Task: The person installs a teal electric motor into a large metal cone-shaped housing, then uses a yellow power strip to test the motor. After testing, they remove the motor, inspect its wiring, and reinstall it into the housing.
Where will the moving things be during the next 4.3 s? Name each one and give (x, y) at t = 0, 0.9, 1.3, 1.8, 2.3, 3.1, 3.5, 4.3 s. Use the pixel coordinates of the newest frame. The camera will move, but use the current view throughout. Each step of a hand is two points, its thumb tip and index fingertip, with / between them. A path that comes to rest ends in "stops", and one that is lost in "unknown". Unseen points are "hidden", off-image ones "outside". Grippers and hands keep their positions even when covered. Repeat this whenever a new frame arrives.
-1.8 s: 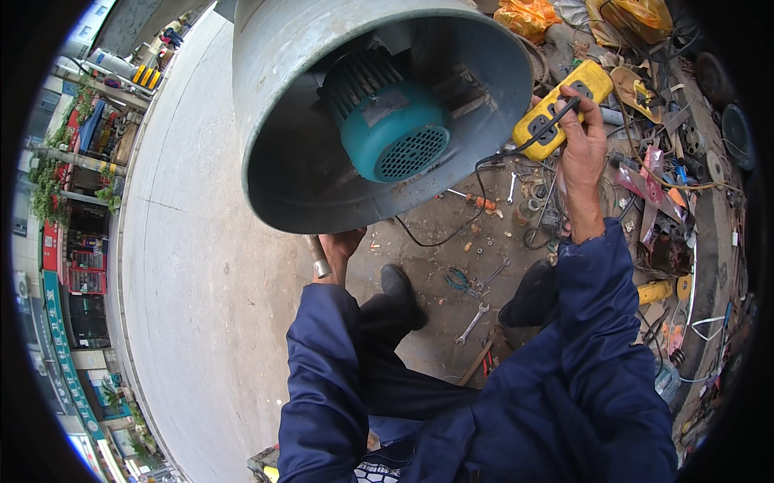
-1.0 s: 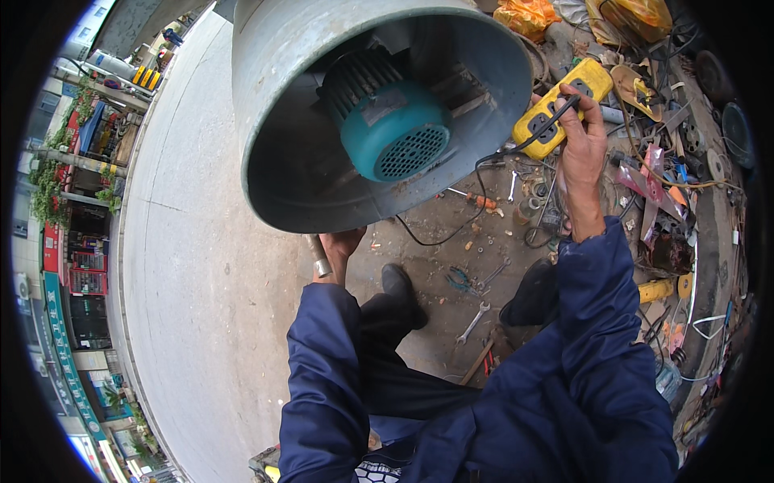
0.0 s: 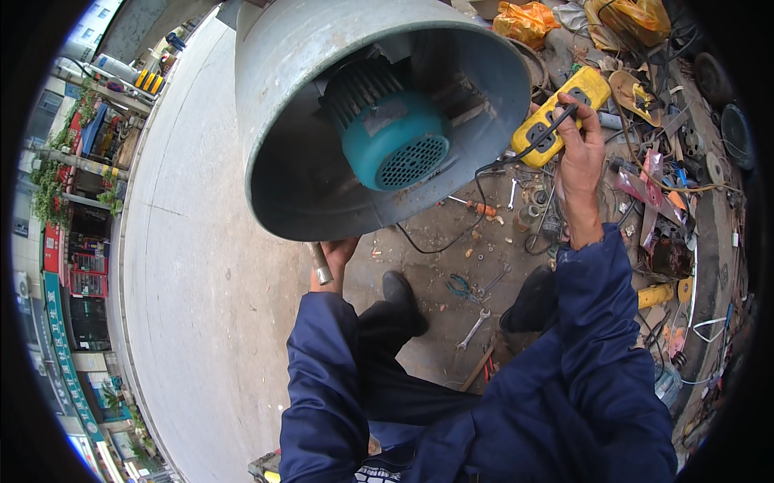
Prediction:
left hand: (326, 206)/(340, 199) (339, 212)/(348, 207) (341, 206)/(352, 199) (339, 203)/(351, 196) (362, 229)/(358, 222) (352, 214)/(347, 218) (355, 218)/(351, 220) (356, 215)/(358, 207)

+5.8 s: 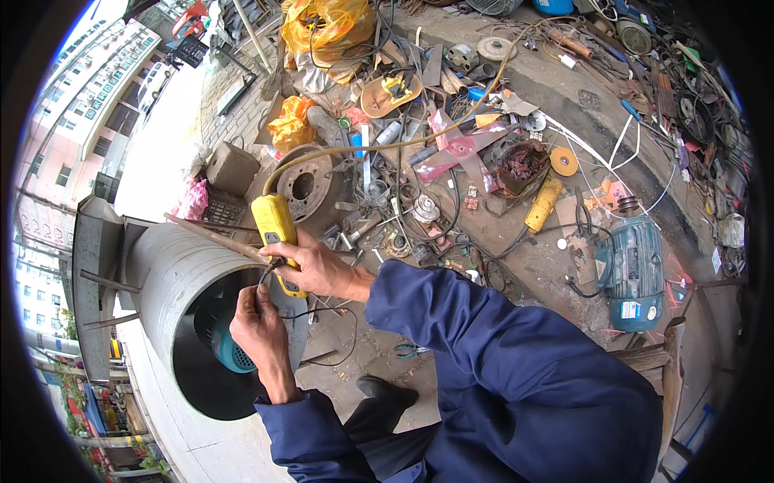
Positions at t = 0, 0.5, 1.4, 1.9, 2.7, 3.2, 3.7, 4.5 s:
teal electric motor: (227, 339) (227, 339) (227, 339) (227, 339) (238, 345) (224, 374) (258, 389) (279, 398)
yellow power strip: (279, 243) (542, 107) (592, 225) (585, 248) hidden hidden hidden hidden
black power cord with plug: (296, 314) (334, 344) (405, 371) (366, 347) hidden hidden (351, 360) (351, 360)
left hand: (258, 286)/(259, 293) (317, 384)/(318, 389) (379, 393)/(376, 390) (321, 368)/(323, 363) (242, 350)/(256, 329) (246, 365)/(244, 336) (294, 385)/(288, 354) (289, 392)/(286, 363)
right hand: (280, 272)/(266, 252) (480, 56)/outside (593, 203)/(595, 183) (588, 202)/(592, 196) (237, 261)/(250, 248) (212, 302)/(220, 289) (275, 335)/(282, 316) (319, 386)/(305, 333)

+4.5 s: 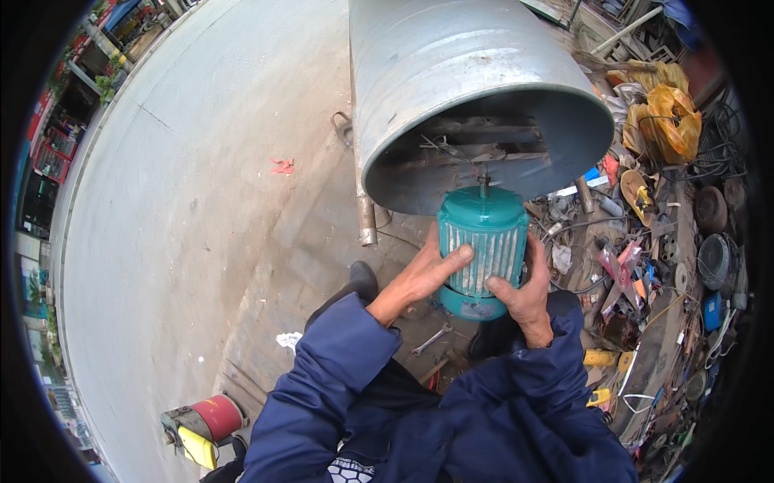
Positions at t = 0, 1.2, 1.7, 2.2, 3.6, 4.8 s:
teal electric motor: (481, 250) (382, 258) (379, 246) (407, 236) (440, 293) (452, 268)
left hand: (472, 250)/(455, 209) (421, 197)/(460, 183) (415, 205)/(464, 192) (424, 206)/(467, 199) (413, 263)/(450, 261) (401, 238)/(441, 230)
right hand: (489, 280)/(520, 229) (517, 96)/(519, 89) (504, 104)/(508, 96) (483, 104)/(488, 99) (479, 128)/(472, 132) (519, 207)/(502, 207)

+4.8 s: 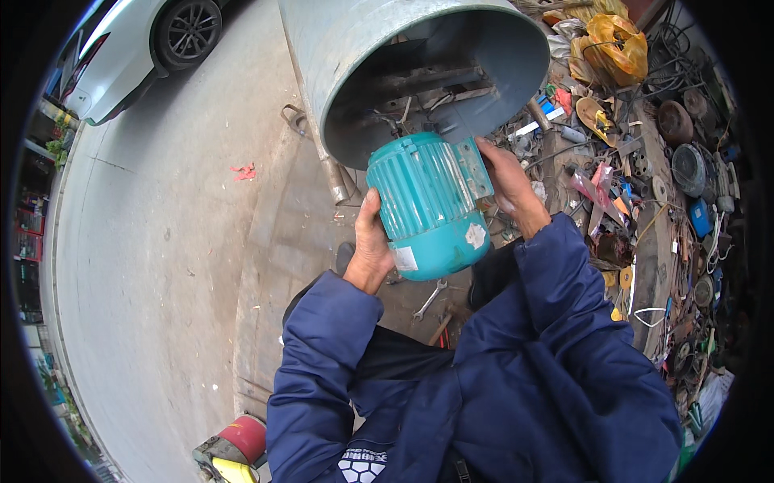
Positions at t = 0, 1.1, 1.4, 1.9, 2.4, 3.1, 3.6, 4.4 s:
teal electric motor: (427, 205) (446, 206) (439, 205) (443, 204) stops
left hand: (370, 188)/(408, 177) (436, 198)/(422, 173) (434, 201)/(421, 171) (458, 216)/(422, 173) stops
right hand: (478, 139)/(462, 145) (490, 183)/(464, 185) (502, 124)/(490, 126) (454, 146)/(457, 143) (457, 154)/(458, 149) (433, 140)/(460, 145) (443, 148)/(450, 144) (463, 152)/(472, 142)

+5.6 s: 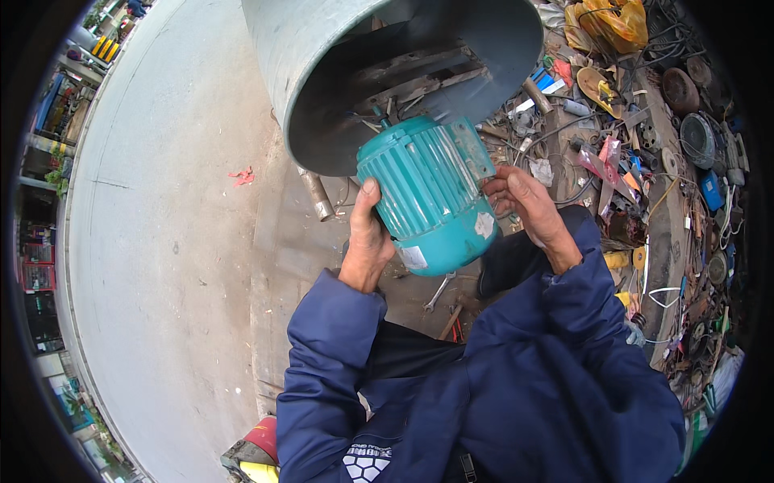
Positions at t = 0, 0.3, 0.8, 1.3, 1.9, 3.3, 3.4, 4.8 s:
teal electric motor: (427, 196) (422, 184) (442, 187) (458, 145) (463, 77) (449, 62) (450, 61) (450, 68)
left hand: (369, 177)/(401, 159) (348, 171)/(392, 143) (382, 175)/(415, 145) (407, 130)/(414, 102) (413, 69)/(395, 57) (412, 108)/(406, 79) (412, 108)/(407, 79) (439, 82)/(425, 84)
right hand: (512, 172)/(488, 171) (490, 235)/(472, 189) (506, 218)/(477, 184) (535, 165)/(498, 143) (538, 64)/(506, 62) (490, 57)/(487, 50) (489, 56)/(486, 49) (508, 64)/(475, 75)

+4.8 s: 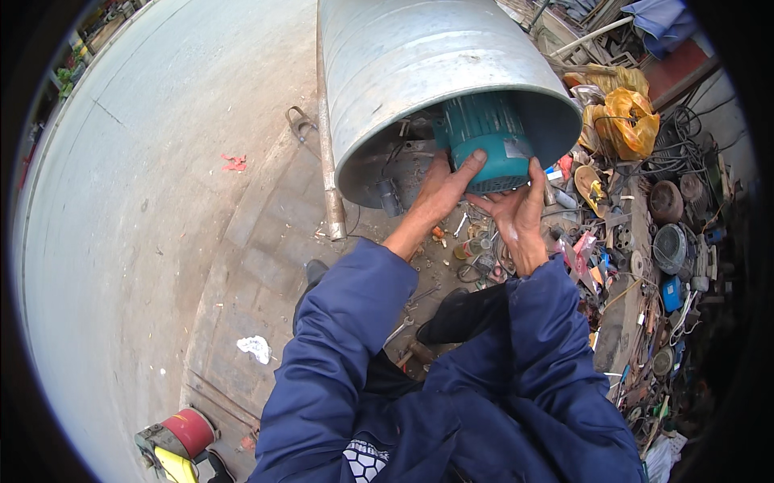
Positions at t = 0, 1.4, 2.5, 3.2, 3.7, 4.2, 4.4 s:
teal electric motor: (486, 142) (463, 139) (459, 171) (466, 148) stops
orange-handled screwdriver: (438, 233) (438, 233) hidden (596, 224) (615, 141) (638, 139) (659, 105)
left hand: (475, 152)/(456, 147) (470, 194)/(436, 136) (451, 207)/(429, 164) (473, 199)/(447, 153) (472, 200)/(455, 142) stops
right hand: (539, 158)/(501, 154) (438, 242)/(440, 238) (421, 240)/(426, 236) (646, 207)/(635, 207) (696, 86)/(687, 125) (685, 72)/(682, 109) (657, 76)/(653, 104)

